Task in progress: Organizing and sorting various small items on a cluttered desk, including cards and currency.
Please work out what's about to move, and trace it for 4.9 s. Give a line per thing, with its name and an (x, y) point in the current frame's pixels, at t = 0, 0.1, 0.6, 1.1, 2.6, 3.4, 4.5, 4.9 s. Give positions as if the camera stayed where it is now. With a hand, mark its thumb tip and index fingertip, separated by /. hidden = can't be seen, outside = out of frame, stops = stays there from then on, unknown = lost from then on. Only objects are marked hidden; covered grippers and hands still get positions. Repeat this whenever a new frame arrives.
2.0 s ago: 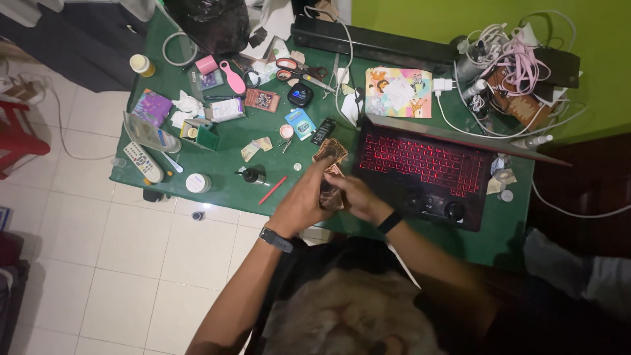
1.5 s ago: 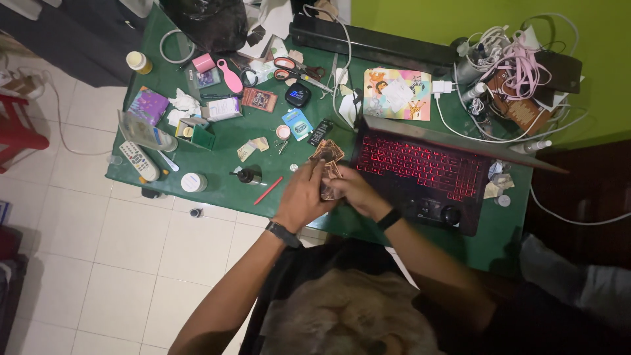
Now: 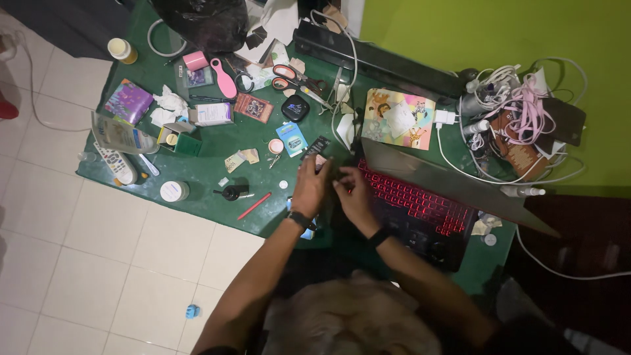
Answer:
single blue card: (292, 138) (292, 138) (292, 138) (292, 138) (283, 115) (295, 204) hidden hidden
narrow black card with white back: (315, 149) (315, 149) (315, 149) (315, 149) (308, 116) (292, 121) stops
stack of blue cards: (301, 222) (301, 222) (301, 222) (301, 222) (301, 222) (287, 212) (283, 230) (271, 233)
left hand: (327, 179)/(332, 158) (328, 179)/(327, 156) (317, 177)/(304, 162) (315, 178)/(307, 175) (306, 218)/(275, 185) (285, 216)/(284, 216) (277, 229)/(270, 204) (276, 217)/(275, 200)
right hand: (335, 183)/(342, 170) (335, 185)/(344, 173) (322, 174)/(327, 164) (313, 169)/(312, 166) (284, 121)/(297, 118) (290, 215)/(306, 207) (296, 222)/(284, 219) (296, 217)/(286, 213)

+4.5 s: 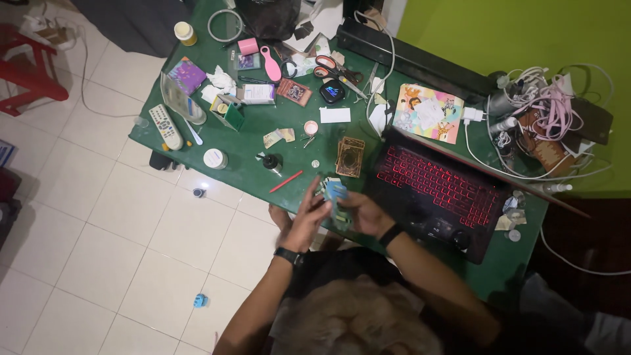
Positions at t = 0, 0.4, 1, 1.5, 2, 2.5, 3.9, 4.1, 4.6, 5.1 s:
stack of blue cards: (335, 197) (331, 191) (333, 202) (311, 185) (314, 171) (314, 178) (320, 190) stops
reddish-faced trading card: (294, 92) (294, 92) (294, 92) (294, 92) (281, 79) (295, 66) (346, 152) hidden hidden hidden
left hand: (325, 200)/(316, 180) (331, 183)/(331, 167) (335, 210)/(338, 180) (318, 186)/(319, 181) (320, 178)/(319, 172) (322, 183)/(319, 160) (341, 191)/(332, 134) (340, 172)/(341, 127) (355, 160)/(362, 136) (349, 165)/(361, 144)
right hand: (340, 198)/(328, 195) (344, 189)/(333, 187) (321, 203)/(316, 200) (293, 119)/(313, 104) (281, 91)/(289, 70) (291, 82)/(293, 68) (341, 159)/(354, 140) (343, 148)/(354, 135) (353, 182)/(348, 184) (356, 180)/(352, 178)

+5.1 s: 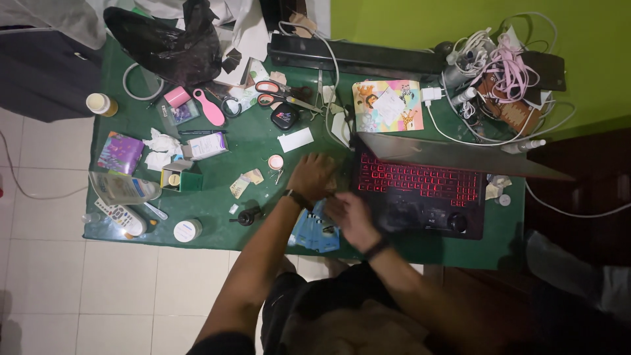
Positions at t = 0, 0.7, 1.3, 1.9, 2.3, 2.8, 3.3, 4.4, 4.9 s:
stack of blue cards: (315, 230) (313, 215) (324, 229) (226, 242) (117, 234) outside (34, 279) (276, 264) (320, 252)
green-faced trading card: (183, 112) (183, 112) (183, 112) (183, 112) (183, 112) (183, 112) (179, 108) (343, 182) (316, 171)
pink cylinder: (176, 97) (176, 97) (176, 97) (176, 97) (176, 97) (176, 97) (160, 84) (171, 89) (171, 89)
left hand: (330, 187)/(335, 162) (309, 223)/(292, 211) (326, 241)/(316, 227) (231, 281)/(191, 238) (114, 267)/(67, 221) outside outside (260, 283)/(267, 259) (325, 271)/(317, 232)
right hand: (342, 198)/(337, 196) (331, 241)/(323, 227) (322, 232)/(327, 201) (217, 248)/(206, 241) (110, 253)/(113, 243) (141, 116)/(143, 105) (144, 120)/(138, 91) (324, 188)/(330, 172) (318, 177)/(317, 154)

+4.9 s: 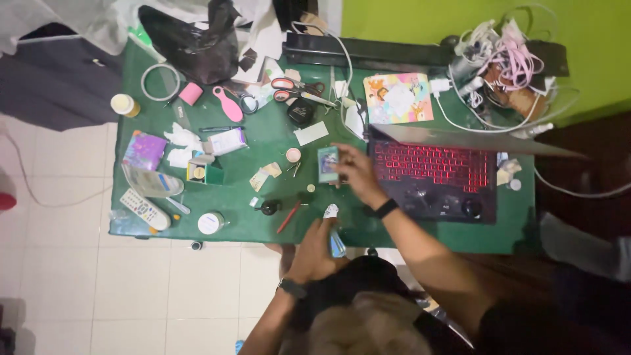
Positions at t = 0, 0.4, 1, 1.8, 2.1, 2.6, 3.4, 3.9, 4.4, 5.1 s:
stack of brown-backed trading cards: (336, 176) (336, 176) (321, 163) (328, 156) stops
stack of blue cards: (336, 243) (322, 228) (344, 220) (341, 208) (334, 211) stops
green-faced trading card: (328, 165) (341, 149) hidden hidden hidden hidden hidden hidden hidden hidden
folded banknote: (265, 176) (265, 176) (265, 176) (265, 176) (257, 175) (231, 122) (236, 37) outside outside (255, 43)
crumpled white tissue: (182, 144) (182, 144) (182, 144) (182, 144) (182, 144) (182, 144) (182, 126) outside hidden hidden
purple card pack: (145, 151) (145, 151) (145, 151) (145, 151) (145, 151) (145, 151) (135, 141) hidden hidden (77, 113)
black plastic bag: (195, 44) (195, 44) (195, 44) (195, 44) (195, 44) (195, 44) (195, 44) (199, 26) (194, 45) (184, 29)
left hand: (345, 258)/(335, 220) (336, 242)/(325, 217) (346, 231)/(349, 209) (351, 243)/(347, 211) (272, 251)/(259, 246) (43, 157)/(31, 153) (100, 142)/(84, 131) outside outside (77, 18)/(81, 22)
right hand: (333, 167)/(332, 145) (336, 162)/(335, 139) (316, 180)/(322, 134) (303, 181)/(287, 153) (258, 176)/(252, 165) (202, 120)/(197, 119) (144, 126)/(145, 115) outside outside (205, 27)/(210, 38)

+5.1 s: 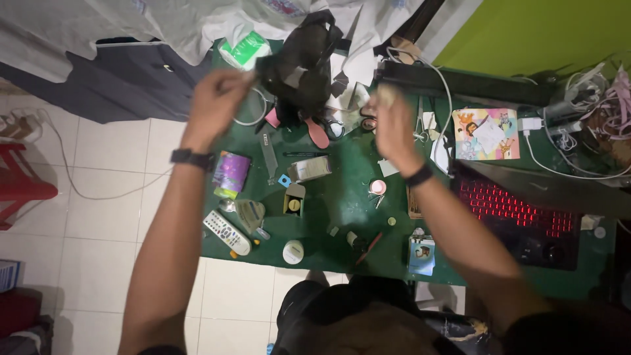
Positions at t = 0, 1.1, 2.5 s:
stack of blue cards: (422, 255) (425, 254) (437, 274)
folded banknote: (383, 97) (358, 162) (358, 162)
purple card pack: (231, 174) (224, 169) (487, 305)
left hand: (252, 82)/(244, 82) (223, 164)/(217, 158) (481, 299)/(481, 292)
right hand: (377, 100)/(372, 106) (417, 261)/(440, 261) (475, 310)/(470, 286)

